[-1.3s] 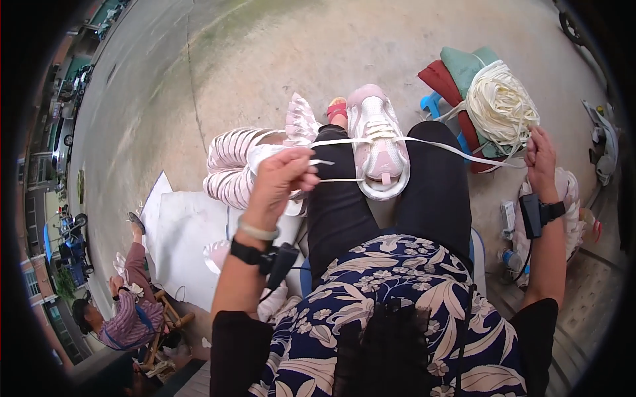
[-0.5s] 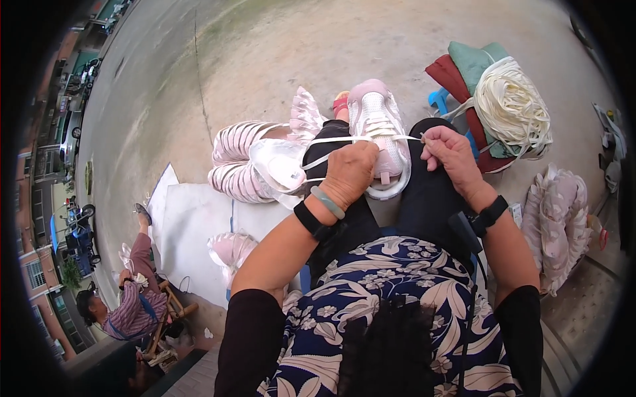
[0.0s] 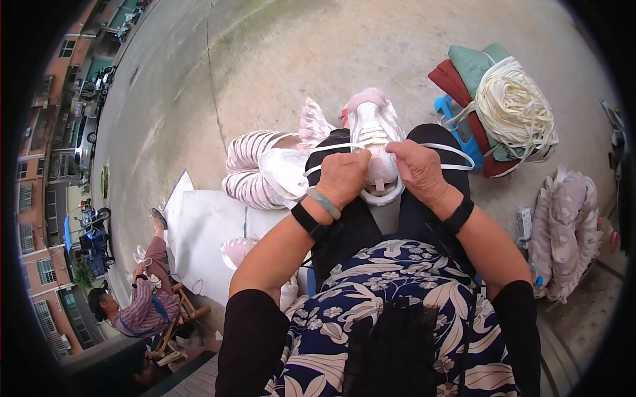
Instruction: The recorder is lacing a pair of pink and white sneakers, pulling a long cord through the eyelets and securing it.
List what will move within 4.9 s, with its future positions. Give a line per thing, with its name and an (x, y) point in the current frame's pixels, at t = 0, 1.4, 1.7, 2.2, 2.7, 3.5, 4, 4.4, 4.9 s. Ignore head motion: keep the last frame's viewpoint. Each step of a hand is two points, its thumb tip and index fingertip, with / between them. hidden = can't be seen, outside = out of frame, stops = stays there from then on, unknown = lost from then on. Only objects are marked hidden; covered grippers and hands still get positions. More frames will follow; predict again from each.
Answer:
white shoelace: (378, 141) (376, 138) (377, 135) (380, 135) (375, 144) (391, 141) (383, 144) (374, 140) (374, 138)
left hand: (364, 164)/(362, 164) (376, 156)/(375, 156) (378, 155)/(375, 152) (377, 151)/(375, 147) (342, 152)/(338, 146) (361, 144)/(366, 132) (366, 156)/(363, 151) (368, 163)/(371, 155) (368, 162)/(368, 158)
right hand: (400, 155)/(392, 149) (395, 152)/(391, 145) (394, 153)/(391, 146) (397, 146)/(397, 141) (435, 152)/(439, 150) (494, 178)/(500, 179) (425, 141)/(420, 136) (396, 162)/(394, 157) (394, 158)/(392, 150)

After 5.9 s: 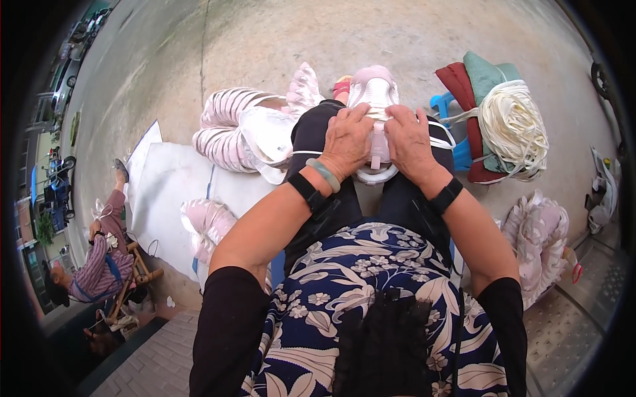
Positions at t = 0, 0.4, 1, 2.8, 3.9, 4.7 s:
pink and white sneaker upper: (376, 125) (366, 115) (376, 122) stops
white shoelace: (378, 113) (368, 105) (374, 123) (382, 127) (386, 120) (380, 120)
left hand: (365, 134)/(370, 126) (366, 125)/(362, 118) (267, 124)/(264, 117) (169, 112)/(170, 114) (297, 74)/(294, 88) (357, 122)/(358, 130)
right hand: (389, 136)/(387, 128) (387, 132)/(384, 122) (421, 114)/(420, 104) (573, 131)/(571, 126) (409, 129)/(408, 130) (405, 125)/(409, 125)

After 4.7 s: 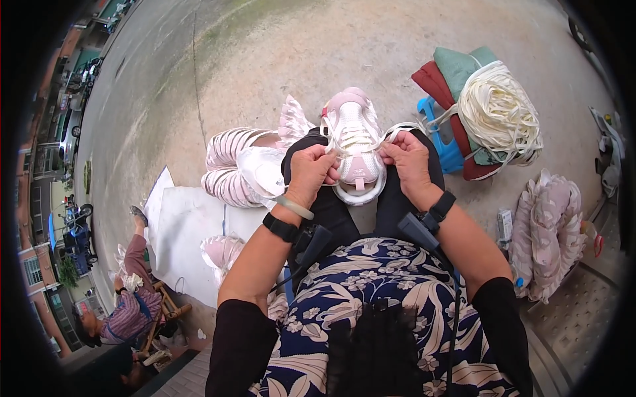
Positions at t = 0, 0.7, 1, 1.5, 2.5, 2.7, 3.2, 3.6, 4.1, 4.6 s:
pink and white sneaker upper: (356, 146) (355, 148) (355, 142) (356, 147) (359, 133) (357, 132) (364, 136) (355, 146) stops
white shoelace: (357, 145) (355, 145) (356, 138) (356, 145) (355, 129) (352, 127) (362, 130) (363, 150) (361, 153) (359, 154)
left hand: (336, 152)/(338, 159) (334, 150)/(334, 161) (334, 147)/(334, 158) (345, 153)/(337, 148) (365, 154)/(358, 150) (369, 150)/(359, 145) (369, 159)/(364, 150) (346, 167)/(343, 156) (322, 146)/(317, 131) (328, 135)/(336, 141)
right hand: (383, 144)/(386, 143) (377, 150)/(379, 146) (378, 146)/(382, 140) (373, 166)/(373, 164) (362, 149)/(362, 144) (361, 147)/(361, 143) (366, 147)/(369, 146) (448, 172)/(450, 174) (439, 173)/(442, 162) (390, 173)/(388, 161)

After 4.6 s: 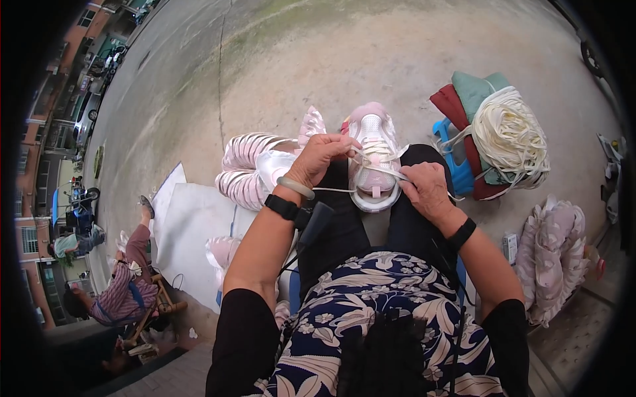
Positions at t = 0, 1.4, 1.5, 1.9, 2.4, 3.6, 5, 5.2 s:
white shoelace: (377, 163) (392, 160) (392, 161) (394, 161) (372, 162) stops
left hand: (349, 142)/(356, 148) (385, 167)/(383, 161) (385, 168)/(383, 160) (389, 165)/(386, 156) (281, 191)/(279, 186) (354, 177)/(350, 172) (357, 158)/(349, 164) (343, 154)/(336, 160)
right hand: (404, 184)/(403, 172) (395, 177)/(399, 164) (395, 177)/(398, 163) (397, 174)/(394, 163) (398, 179)/(396, 161) (402, 149)/(399, 156) (398, 152)/(403, 156) (401, 149)/(407, 152)

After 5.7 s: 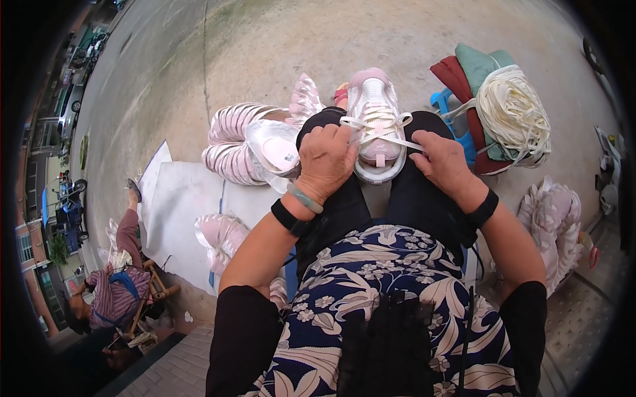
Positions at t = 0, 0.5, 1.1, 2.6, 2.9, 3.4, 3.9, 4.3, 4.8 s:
left hand: (351, 143)/(350, 134) (355, 147)/(356, 141) (395, 146)/(390, 148) unknown
right hand: (415, 154)/(419, 143) (476, 155)/(472, 147) (460, 135)/(457, 148) (411, 133)/(409, 137) (407, 132)/(406, 135) (410, 134)/(414, 135) (404, 136)/(410, 132) (402, 136)/(408, 145) (404, 134)/(407, 142)

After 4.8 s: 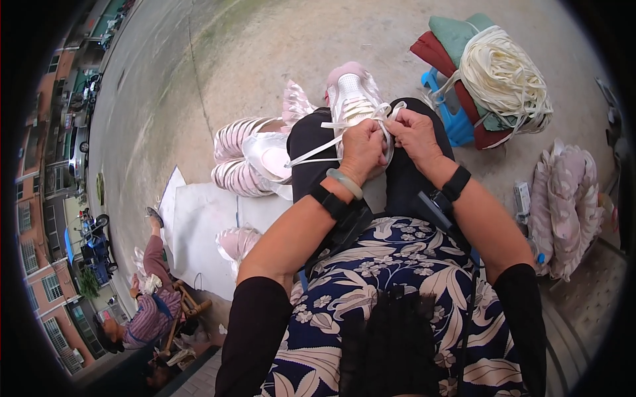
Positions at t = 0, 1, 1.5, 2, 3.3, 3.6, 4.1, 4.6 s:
white shoelace: (361, 115) (360, 119) (359, 131) (353, 121) (359, 119) stops
left hand: (382, 134)/(386, 136) (330, 151)/(330, 147) (303, 163)/(302, 166) (248, 164)/(248, 169) (347, 132)/(347, 141) (344, 130)/(346, 138) (344, 126)/(342, 132) (348, 133)/(345, 138)
right hand: (387, 122)/(392, 129) (397, 114)/(395, 112) (401, 129)/(406, 131) (376, 136)/(376, 140) (359, 140)/(359, 146) (358, 141)/(357, 147) (357, 137)/(353, 136) (350, 136)/(348, 137)

